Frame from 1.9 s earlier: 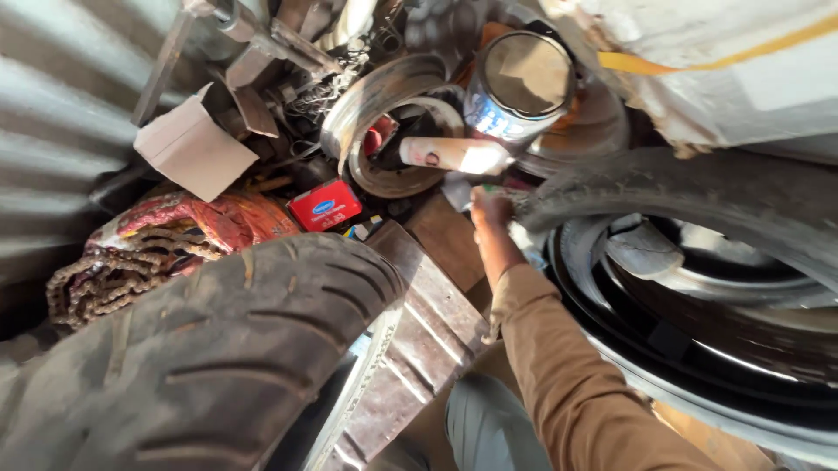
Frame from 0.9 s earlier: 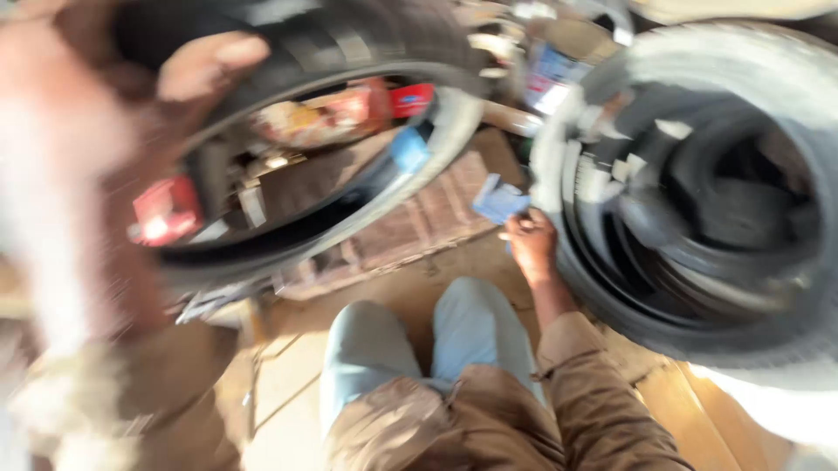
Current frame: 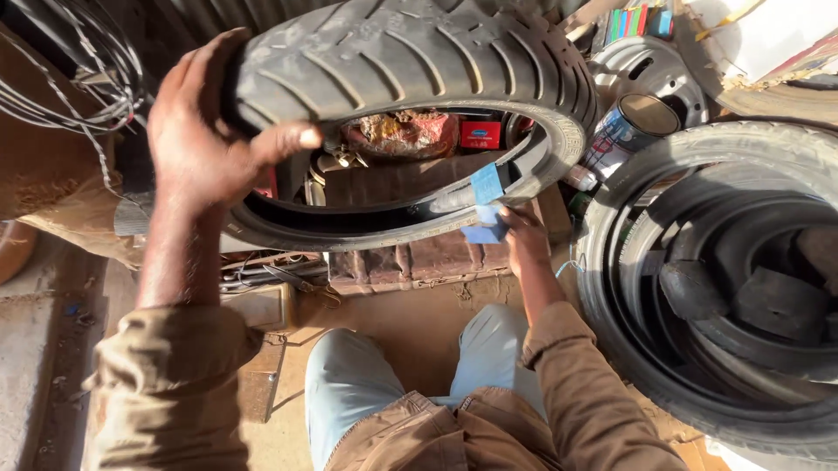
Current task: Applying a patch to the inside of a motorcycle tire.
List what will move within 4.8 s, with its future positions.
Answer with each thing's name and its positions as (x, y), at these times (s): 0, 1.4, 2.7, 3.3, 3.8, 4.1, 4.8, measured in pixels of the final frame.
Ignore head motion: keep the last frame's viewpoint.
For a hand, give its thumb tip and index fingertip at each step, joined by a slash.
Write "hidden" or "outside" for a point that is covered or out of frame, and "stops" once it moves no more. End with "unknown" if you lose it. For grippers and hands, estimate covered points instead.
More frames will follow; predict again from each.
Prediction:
motorcycle tire: (406, 111) (404, 98) (420, 103) (443, 125) (435, 206) (435, 145) (443, 96)
blue-grey plastic spacer block: (484, 225) (481, 226) (395, 213) (406, 204) (409, 211) (412, 216) (391, 178)
left hand: (322, 141)/(241, 40) (296, 122)/(205, 51) (289, 119)/(200, 67) (401, 224)/(389, 225) (401, 224)/(390, 226) (398, 224)/(388, 227) (394, 222)/(385, 225)
right hand: (504, 211)/(510, 205) (501, 209)/(499, 207) (431, 216)/(437, 209) (424, 220)/(428, 214) (437, 225)/(439, 220) (439, 221)/(440, 221) (415, 214)/(428, 213)

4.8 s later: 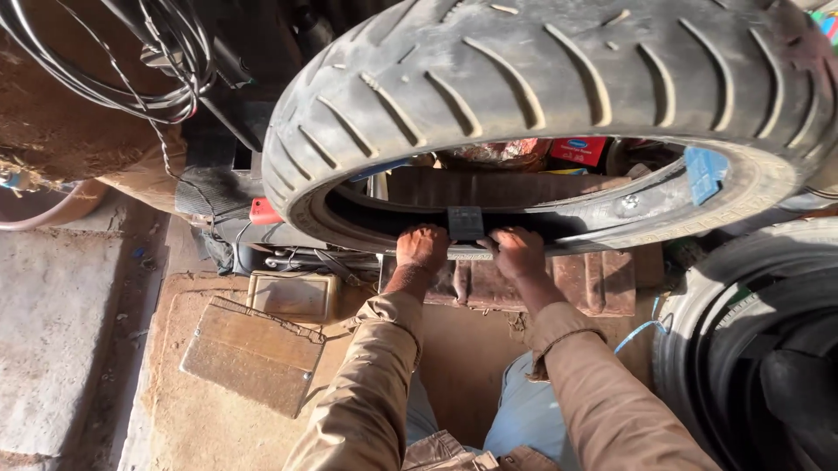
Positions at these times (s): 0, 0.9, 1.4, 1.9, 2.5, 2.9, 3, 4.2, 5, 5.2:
motorcycle tire: (537, 111) (522, 129) (509, 149) (505, 309) (570, 223) (548, 201) (558, 188) (529, 164) (560, 162) (554, 158)
blue-grey plastic spacer block: (465, 222) (473, 226) (580, 301) stops
left hand: (452, 240)/(442, 240) (444, 255)/(458, 231) (441, 255)/(433, 228) (394, 302)/(394, 276) (417, 277)/(409, 267) (404, 279)/(380, 266) (397, 278)/(370, 266) (382, 249)/(346, 244) (394, 252)/(357, 245) (388, 253)/(348, 240)
right hand: (478, 240)/(492, 240) (487, 263)/(475, 230) (567, 272)/(575, 268) (689, 284)/(761, 267) (786, 318)/outside (773, 312)/outside (766, 286)/outside (601, 302)/(624, 292) (518, 275)/(531, 260) (522, 273)/(538, 258)

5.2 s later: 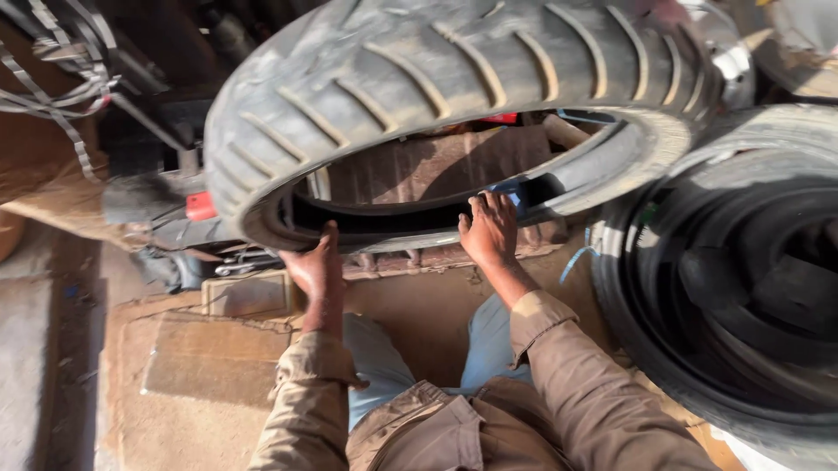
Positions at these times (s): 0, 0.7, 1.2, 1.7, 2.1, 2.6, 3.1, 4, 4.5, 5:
motorcycle tire: (465, 105) (485, 109) (462, 100) (457, 85) (472, 87) (477, 84) (463, 89) (483, 103) (480, 99) (476, 97)
blue-grey plastic spacer block: (508, 198) (508, 198) (508, 198) (508, 198) (508, 198) (508, 198) (508, 198) (499, 179) (491, 185) (493, 191)
left hand: (331, 223)/(290, 221) (324, 215)/(285, 218) (322, 220)/(289, 225) (325, 216)/(291, 221) (331, 213)/(298, 219) (334, 219)/(300, 218) (334, 216)/(301, 223) (347, 216)/(315, 217) (348, 213)/(314, 222) (344, 211)/(309, 221)
right hand: (461, 218)/(472, 202) (502, 228)/(511, 200) (501, 224)/(509, 200) (459, 212)/(470, 196) (319, 188)/(305, 184) (327, 196)/(328, 192) (425, 204)/(428, 195) (486, 202)/(517, 190) (475, 209)/(508, 200) (475, 207)/(506, 192)

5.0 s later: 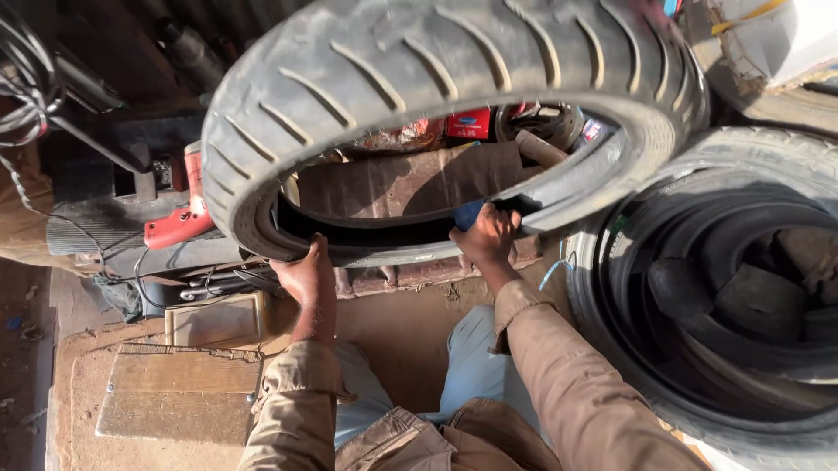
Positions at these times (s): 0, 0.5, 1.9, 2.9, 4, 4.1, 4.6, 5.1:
motorcycle tire: (452, 118) (439, 123) (427, 121) (410, 124) (450, 156) (445, 152) (442, 163) (440, 162)
blue-grey plastic spacer block: (470, 215) (444, 182) (383, 237) (384, 238) (388, 246) (387, 243) (390, 257) (391, 256)
left hand: (318, 234)/(282, 244) (316, 233)/(281, 239) (337, 247)/(311, 242) (373, 250)/(361, 233) (369, 252)/(361, 255) (370, 253)/(360, 256) (356, 265)/(365, 248) (359, 265)/(364, 258)
right hand: (453, 226)/(483, 211) (438, 188)/(455, 172) (402, 249)/(414, 245) (406, 251)/(419, 248) (403, 249)/(418, 246) (405, 250)/(421, 249) (417, 267)/(421, 242) (421, 258)/(417, 245)

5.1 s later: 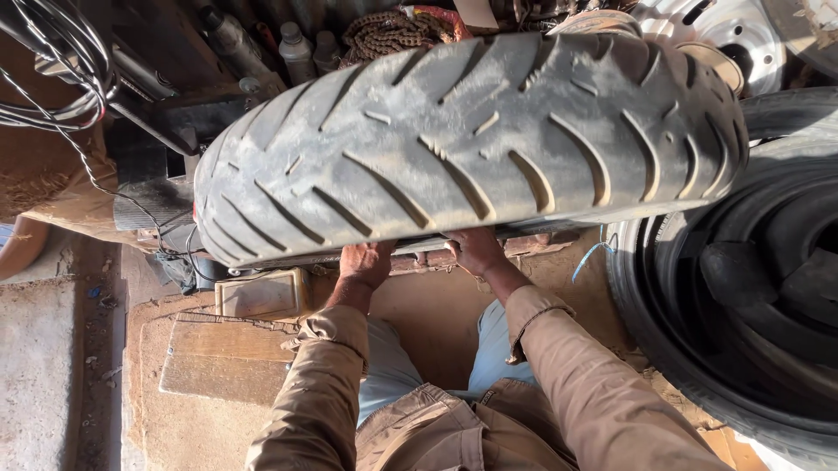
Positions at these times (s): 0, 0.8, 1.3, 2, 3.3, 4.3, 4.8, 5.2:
motorcycle tire: (469, 147) (452, 114) (456, 131) (484, 230) (493, 106) (468, 125) (514, 142) (488, 126)
blue-grey plastic spacer block: (419, 242) (404, 223) stops
left hand: (388, 251)/(392, 244) (396, 255)/(392, 240) (338, 232)/(314, 222) (303, 233)/(270, 228) (383, 176)/(265, 56) (335, 233)/(259, 153) (492, 177)/(483, 24) (473, 151)/(425, 18)
right hand: (449, 244)/(445, 231) (452, 245)/(445, 232) (448, 252)/(441, 236) (584, 238)/(599, 229) (576, 219)/(593, 212) (604, 157)/(653, 141) (469, 252)/(473, 256) (465, 245)/(471, 245)

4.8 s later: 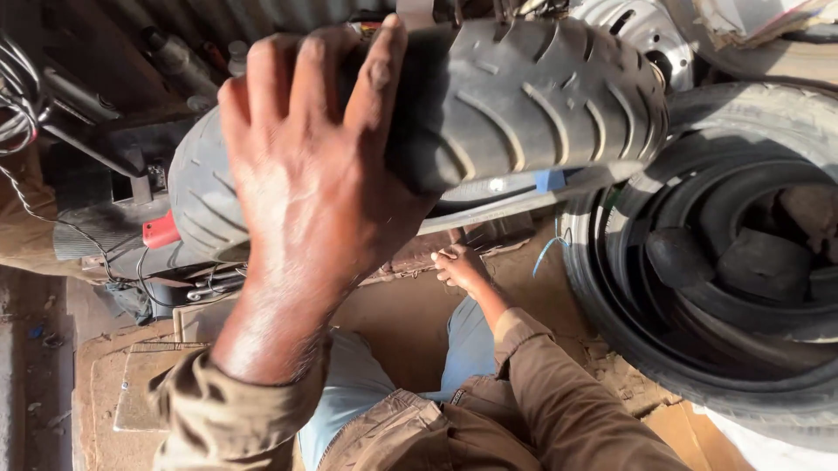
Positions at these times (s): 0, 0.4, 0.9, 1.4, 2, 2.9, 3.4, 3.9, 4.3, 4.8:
motorcycle tire: (432, 131) (413, 119) (408, 113) (423, 110) (426, 96) (388, 147) (404, 137) (427, 121) (409, 122) (381, 127)
blue-grey plastic spacer block: (356, 225) (356, 225) (351, 221) hidden hidden (466, 245) (464, 247) (410, 238) (413, 214) (487, 142)
left hand: (421, 166)/(385, 23) (404, 145)/(340, 22) (337, 156)/(246, 20) (403, 192)/(295, 30) (393, 183)/(300, 20) (285, 235)/(170, 100) (319, 195)/(193, 70) (418, 131)/(337, 31) (376, 135)/(278, 37) (272, 199)/(128, 84)
right hand: (434, 254)/(439, 257) (430, 247)/(436, 247) (367, 225)/(383, 217) (354, 234)/(378, 225) (372, 210)/(382, 201) (472, 242)/(479, 226) (478, 236)/(473, 231) (412, 235)/(436, 211) (430, 211)/(431, 199) (527, 133)/(503, 108)

